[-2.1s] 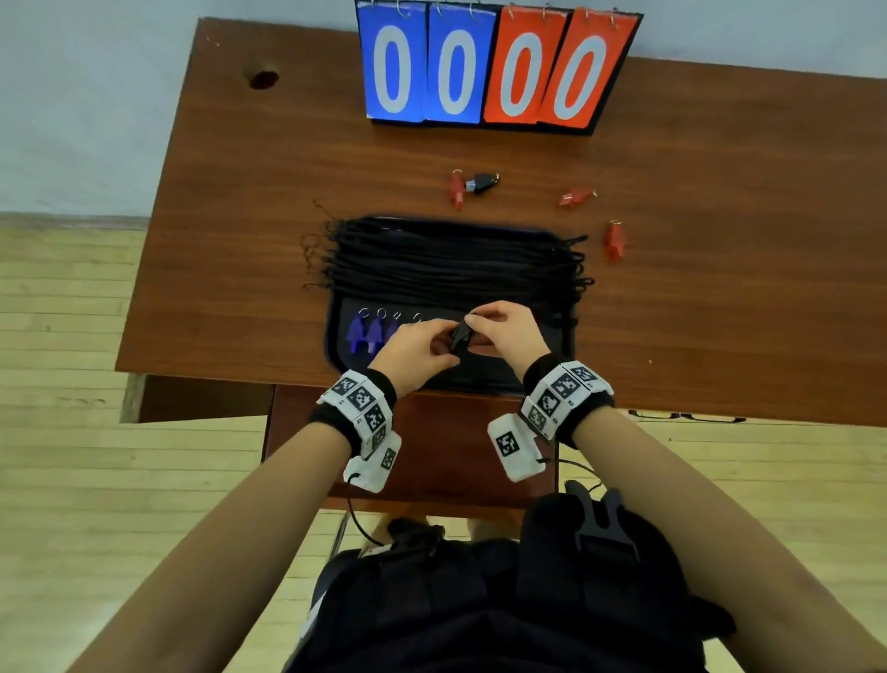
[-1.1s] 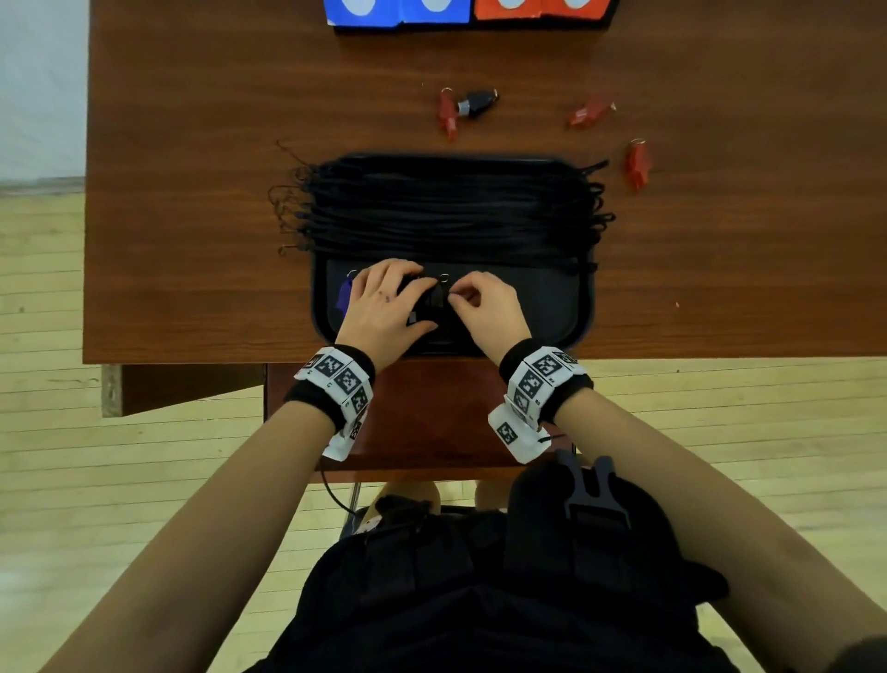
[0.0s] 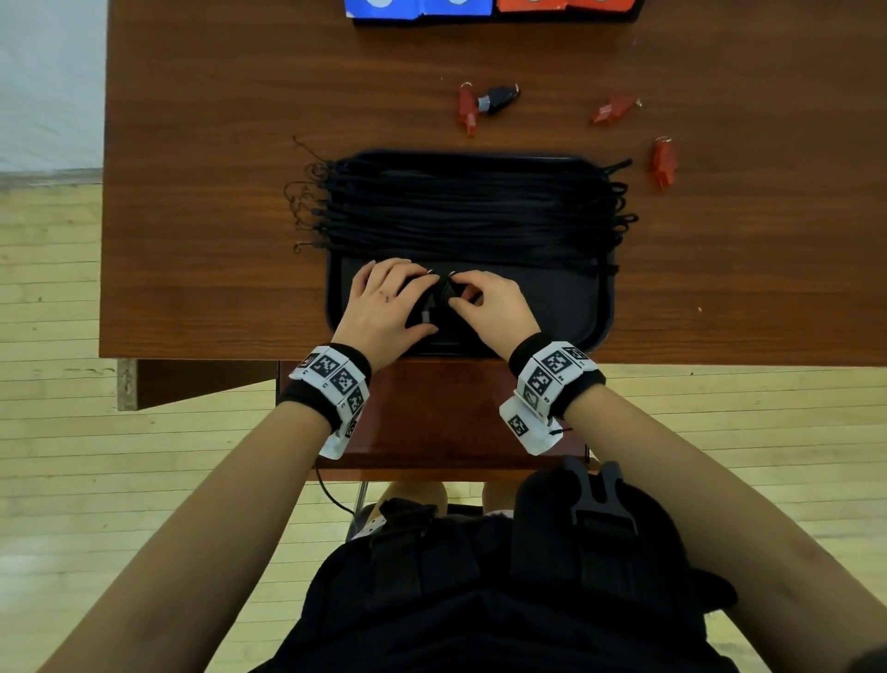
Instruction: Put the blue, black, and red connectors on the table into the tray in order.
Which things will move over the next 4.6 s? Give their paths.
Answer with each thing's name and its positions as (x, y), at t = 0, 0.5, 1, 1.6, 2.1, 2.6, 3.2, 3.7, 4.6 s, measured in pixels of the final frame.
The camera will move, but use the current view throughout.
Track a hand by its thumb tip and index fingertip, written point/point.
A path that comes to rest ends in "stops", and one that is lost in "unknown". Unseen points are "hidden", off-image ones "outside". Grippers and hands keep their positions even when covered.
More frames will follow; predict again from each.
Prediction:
black whistle-shaped connector: (498, 99) (498, 99) (498, 99) (500, 102) (511, 76) (495, 198) (477, 303) (470, 306) (467, 307)
left hand: (431, 328)/(430, 277) (444, 280)/(438, 227) (490, 116)/(483, 65) (493, 112)/(491, 84) (510, 77)/(501, 65) (493, 220)/(485, 194) (470, 321)/(466, 278) (468, 323)/(465, 279) (463, 326)/(466, 279)
right hand: (451, 296)/(451, 273) (470, 263)/(468, 244) (525, 125)/(520, 104) (508, 105)/(504, 92) (533, 67)/(519, 58) (497, 195)/(512, 161) (479, 295)/(483, 276) (474, 296)/(475, 283) (476, 295)/(475, 283)

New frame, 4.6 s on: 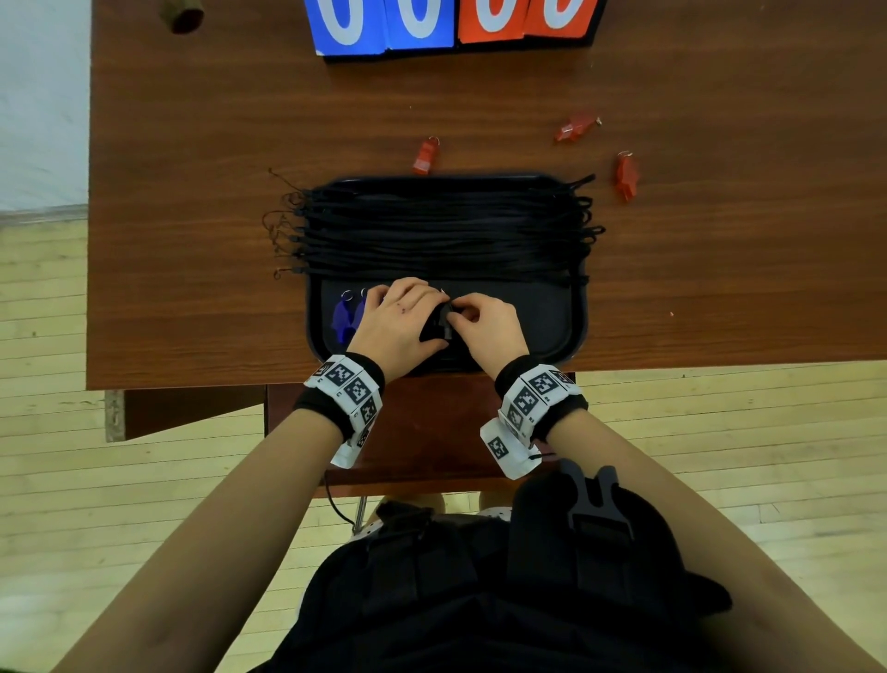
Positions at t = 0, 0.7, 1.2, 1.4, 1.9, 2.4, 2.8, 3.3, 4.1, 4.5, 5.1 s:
red whistle-shaped connector: (425, 155) (425, 155) (425, 155) (428, 150) (438, 143) (468, 249) (470, 320) stops
left hand: (442, 341)/(442, 295) (427, 256)/(422, 220) (424, 151)/(406, 133) (428, 152)/(414, 132) (443, 151)/(441, 129) (471, 264)/(468, 240) (455, 327)/(451, 298) (461, 342)/(458, 299) (449, 347)/(456, 298) stops
right hand: (453, 311)/(452, 299) (462, 247)/(464, 238) (445, 148)/(431, 135) (448, 146)/(436, 141) (446, 136)/(446, 126) (470, 249)/(483, 235) (468, 309)/(471, 305) (468, 307)/(468, 301) (467, 305)/(465, 293) stops

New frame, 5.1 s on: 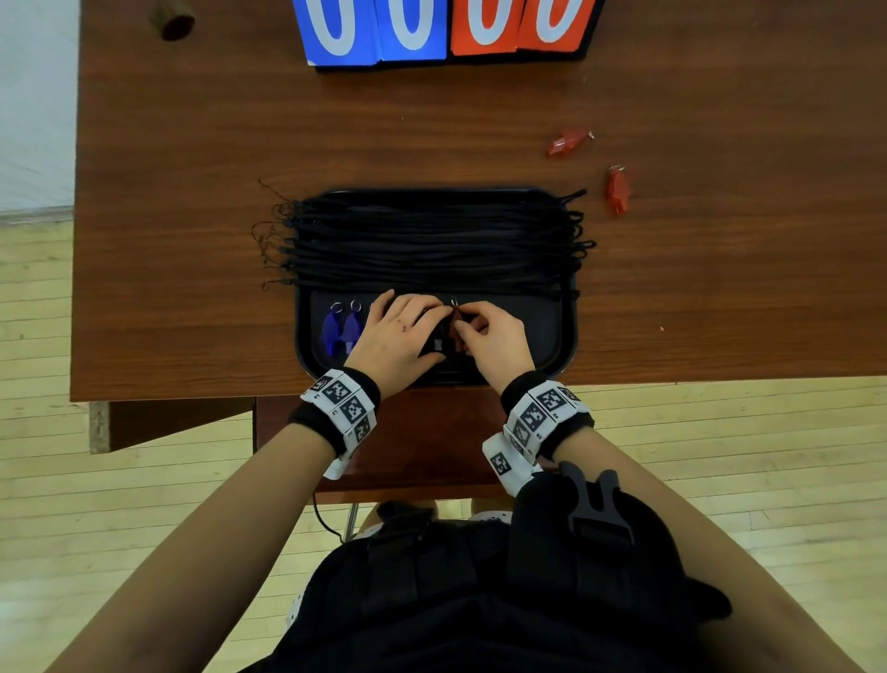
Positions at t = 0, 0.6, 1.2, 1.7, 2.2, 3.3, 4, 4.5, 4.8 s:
red whistle-shaped connector: (618, 190) (618, 190) (618, 190) (619, 184) (622, 223) (510, 304) (485, 330) stops
left hand: (437, 357)/(445, 309) (450, 348)/(454, 299) (562, 249)/(563, 205) (586, 228)/(579, 189) (612, 216)/(620, 189) (502, 294)/(511, 267) (483, 354)/(488, 298) (479, 352)/(484, 303) (477, 350)/(479, 300)
right hand: (456, 319)/(455, 307) (468, 314)/(472, 302) (624, 230)/(624, 220) (618, 193)/(625, 173) (615, 229)/(615, 215) (519, 295)/(512, 280) (492, 321)/(481, 313) (492, 318)/(490, 310) (491, 318)/(489, 307)

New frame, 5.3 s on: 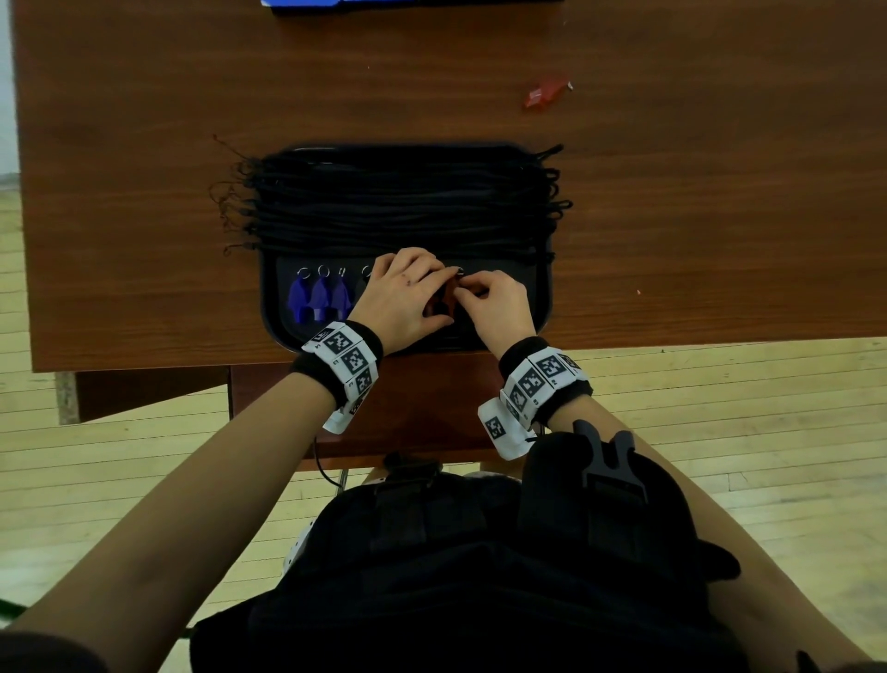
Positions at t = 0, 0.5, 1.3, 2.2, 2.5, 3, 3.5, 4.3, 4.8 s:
red whistle-shaped connector: (546, 93) (546, 93) (546, 93) (553, 106) (562, 109) (568, 90) (492, 267) (470, 297) (472, 294)
left hand: (448, 318)/(450, 266) (454, 314)/(450, 262) (568, 146)/(552, 95) (555, 107)/(545, 96) (556, 107)/(548, 98) (566, 104)/(567, 83) (500, 289)/(489, 236) (454, 316)/(463, 263) (451, 319)/(460, 265)
right hand: (459, 284)/(459, 278) (462, 283)/(464, 271) (598, 143)/(593, 131) (571, 104)/(560, 100) (594, 102)/(568, 90) (576, 113)/(566, 94) (504, 280)/(491, 263) (477, 294)/(480, 283) (471, 287)/(478, 280)

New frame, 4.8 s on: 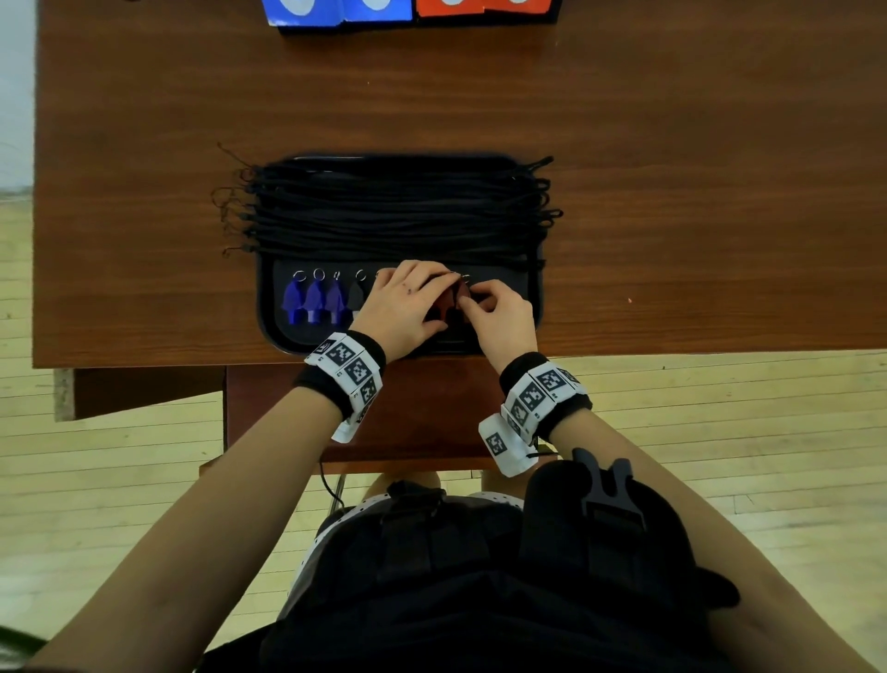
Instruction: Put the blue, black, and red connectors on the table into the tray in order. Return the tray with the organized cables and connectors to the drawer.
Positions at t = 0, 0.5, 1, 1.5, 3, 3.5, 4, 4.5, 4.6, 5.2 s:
black whistle-shaped connector: hidden hidden hidden hidden (381, 297) (376, 287) (372, 292) (415, 396) (423, 414) (402, 499)
black whistle-shaped connector: hidden hidden hidden (397, 301) (394, 296) (387, 289) (386, 303) (444, 422) (452, 446) (422, 530)
red whistle-shaped connector: hidden hidden hidden (419, 299) (423, 296) (420, 288) (421, 290) (465, 385) (471, 404) (447, 489)
red whistle-shaped connector: (445, 301) (445, 301) (445, 301) (445, 301) (447, 297) (444, 289) (449, 290) (491, 379) (497, 398) (470, 482)
red whistle-shaped connector: (463, 298) (464, 298) (464, 296) (464, 300) (468, 298) (466, 292) (473, 290) (517, 378) (523, 397) (493, 481)
black plastic tray: (399, 253) (399, 253) (399, 253) (399, 253) (397, 253) (393, 243) (389, 245) (429, 353) (435, 372) (418, 463)
left hand: (443, 323)/(452, 270) (441, 321)/(449, 268) (446, 324)/(450, 265) (386, 249)/(362, 202) (262, 220)/(265, 246) (258, 208)/(264, 242) (233, 217)/(227, 266) (272, 338)/(272, 381) (278, 355)/(277, 387) (274, 445)/(269, 476)
right hand: (462, 292)/(470, 286) (463, 291)/(468, 274) (463, 291)/(468, 273) (515, 255)/(530, 241) (532, 227)/(539, 243) (535, 224)/(527, 247) (549, 212)/(562, 221) (586, 305)/(581, 313) (593, 329)/(592, 356) (554, 426)/(562, 417)

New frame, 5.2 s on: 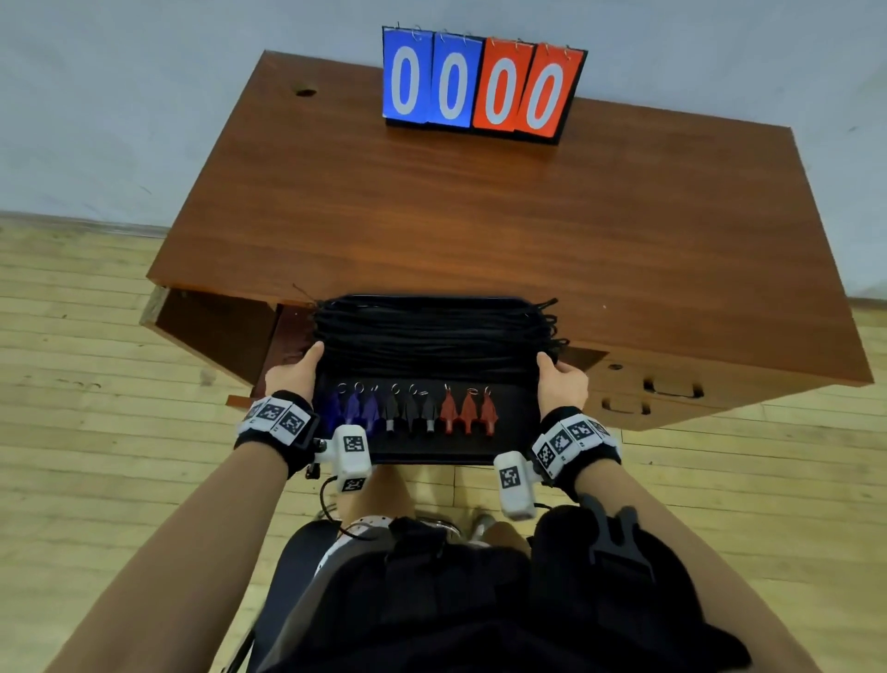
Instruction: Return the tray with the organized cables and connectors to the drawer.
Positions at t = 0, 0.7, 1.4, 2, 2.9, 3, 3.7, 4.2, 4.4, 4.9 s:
black whistle-shaped connector: (410, 409) (393, 434) (388, 434) (387, 397) (388, 381) (386, 382) hidden hidden hidden hidden
black whistle-shaped connector: (428, 411) (407, 437) (402, 433) (399, 395) (400, 381) (399, 382) hidden hidden hidden hidden
red whistle-shaped connector: (449, 411) (429, 438) (422, 436) (418, 400) (418, 386) (417, 388) (416, 382) (419, 369) hidden hidden
red whistle-shaped connector: (468, 411) (447, 440) (438, 437) (434, 401) (433, 389) (432, 390) (431, 388) (433, 371) (431, 355) hidden
red whistle-shaped connector: (488, 412) (465, 443) (456, 440) (450, 404) (448, 391) (447, 392) hidden hidden hidden hidden
black plastic tray: (430, 377) (413, 403) (406, 402) (402, 373) (408, 361) (408, 362) (406, 361) (407, 349) (410, 332) (413, 329)
wooden desk drawer: (288, 350) (288, 350) (288, 350) (288, 350) (288, 350) (288, 350) (288, 350) (392, 361) (395, 351) (398, 337)
left hand: (321, 341)/(304, 375) (320, 366)/(310, 393) (322, 378)/(307, 393) (324, 344)/(317, 361) (337, 336)/(317, 340) (337, 338)/(308, 339) (403, 438)/(418, 382) (399, 423)/(410, 360) (398, 392)/(418, 338) (391, 349)/(424, 313)
right hand: (542, 354)/(549, 364) (520, 397)/(522, 420) (500, 390)/(498, 406) (495, 364)/(491, 376) (495, 365)/(491, 371) (494, 366)/(489, 369) (429, 455)/(423, 392) (443, 428)/(447, 364) (448, 399)/(445, 339) (446, 359)/(435, 312)

